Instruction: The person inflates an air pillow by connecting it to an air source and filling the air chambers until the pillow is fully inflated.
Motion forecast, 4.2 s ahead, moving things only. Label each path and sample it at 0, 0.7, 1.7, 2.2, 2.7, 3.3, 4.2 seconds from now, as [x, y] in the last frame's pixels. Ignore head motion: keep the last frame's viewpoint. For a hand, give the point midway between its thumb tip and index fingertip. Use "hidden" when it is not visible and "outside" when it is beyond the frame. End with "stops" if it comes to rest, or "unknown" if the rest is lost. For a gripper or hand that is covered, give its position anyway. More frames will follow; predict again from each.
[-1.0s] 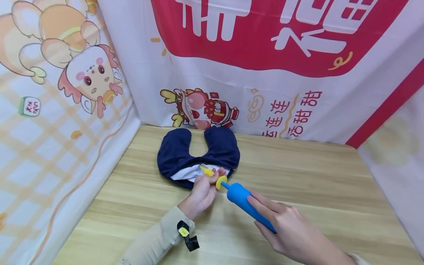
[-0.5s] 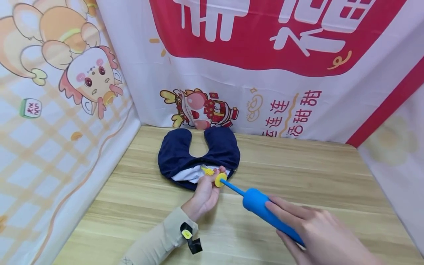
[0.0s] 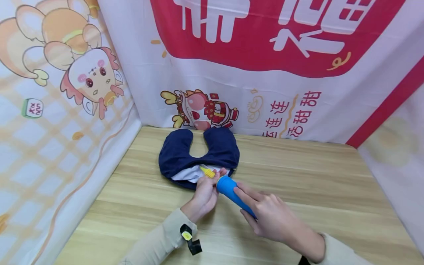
blue and yellow hand air pump: [235, 194] [258, 209] [272, 218] [237, 196] [264, 213] [235, 195] [252, 204]
right hand: [235, 201] [259, 222] [273, 233] [237, 205] [265, 227] [236, 204] [252, 216]

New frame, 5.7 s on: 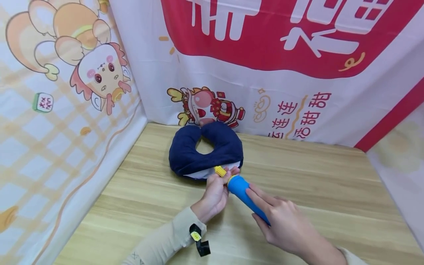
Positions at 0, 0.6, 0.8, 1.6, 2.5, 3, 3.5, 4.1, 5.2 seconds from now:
blue and yellow hand air pump: [245, 194] [278, 213] [253, 201] [281, 218] [273, 214] [254, 203] [246, 193] [257, 194] [251, 192]
left hand: [226, 169] [225, 168] [226, 170] [223, 168] [224, 169] [224, 170] [227, 169] [209, 172] [210, 164]
right hand: [246, 204] [278, 229] [254, 209] [283, 236] [276, 230] [254, 214] [244, 199] [255, 199] [234, 183]

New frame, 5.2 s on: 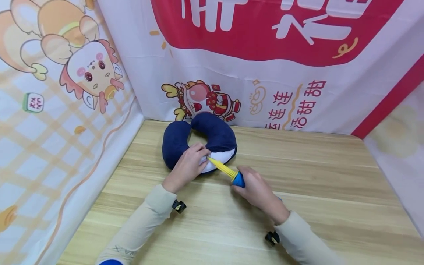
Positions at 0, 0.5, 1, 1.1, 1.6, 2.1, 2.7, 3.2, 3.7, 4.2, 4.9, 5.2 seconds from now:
navy inflatable neck pillow: [201, 147] [202, 147] [200, 148] [200, 148] [206, 155] [209, 157] stops
blue and yellow hand air pump: [248, 184] [255, 182] [286, 169] [292, 166] [304, 166] [302, 168] [300, 170] stops
left hand: [207, 158] [207, 158] [208, 160] [208, 159] [216, 162] [222, 168] stops

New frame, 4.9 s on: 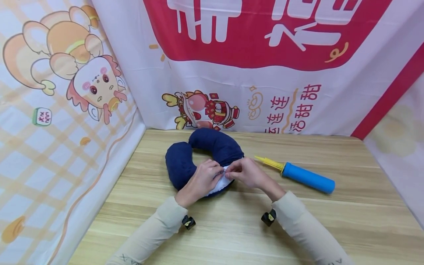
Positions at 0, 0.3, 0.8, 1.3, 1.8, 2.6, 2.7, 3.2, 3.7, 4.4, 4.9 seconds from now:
left hand: [221, 173] [222, 172] [220, 173] [220, 174] [216, 170] [224, 183] [224, 185] [220, 188] [198, 179] [199, 183] [212, 190]
right hand: [222, 175] [223, 175] [221, 175] [220, 176] [222, 175] [249, 162] [249, 159] [244, 160] [240, 174] [221, 184] [214, 188]

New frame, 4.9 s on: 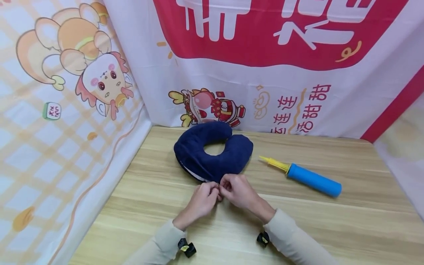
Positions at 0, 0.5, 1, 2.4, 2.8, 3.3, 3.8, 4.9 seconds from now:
left hand: [216, 189] [215, 188] [209, 181] [197, 173] [205, 175] [201, 173] [197, 179] [172, 156]
right hand: [217, 187] [215, 188] [215, 174] [225, 171] [219, 170] [224, 170] [218, 168] [240, 170]

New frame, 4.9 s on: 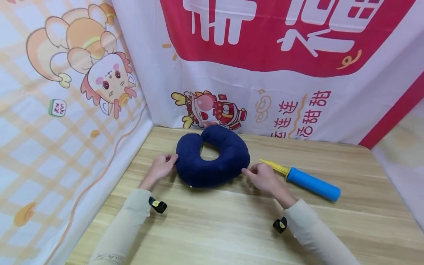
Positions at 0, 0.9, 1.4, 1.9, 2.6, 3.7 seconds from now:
navy inflatable neck pillow: [213, 163] [212, 166] [213, 165] [215, 165] [217, 154] [218, 153]
left hand: [174, 157] [168, 156] [179, 176] [167, 158] [183, 172] [176, 175]
right hand: [241, 172] [240, 173] [241, 162] [246, 174] [247, 155] [260, 181]

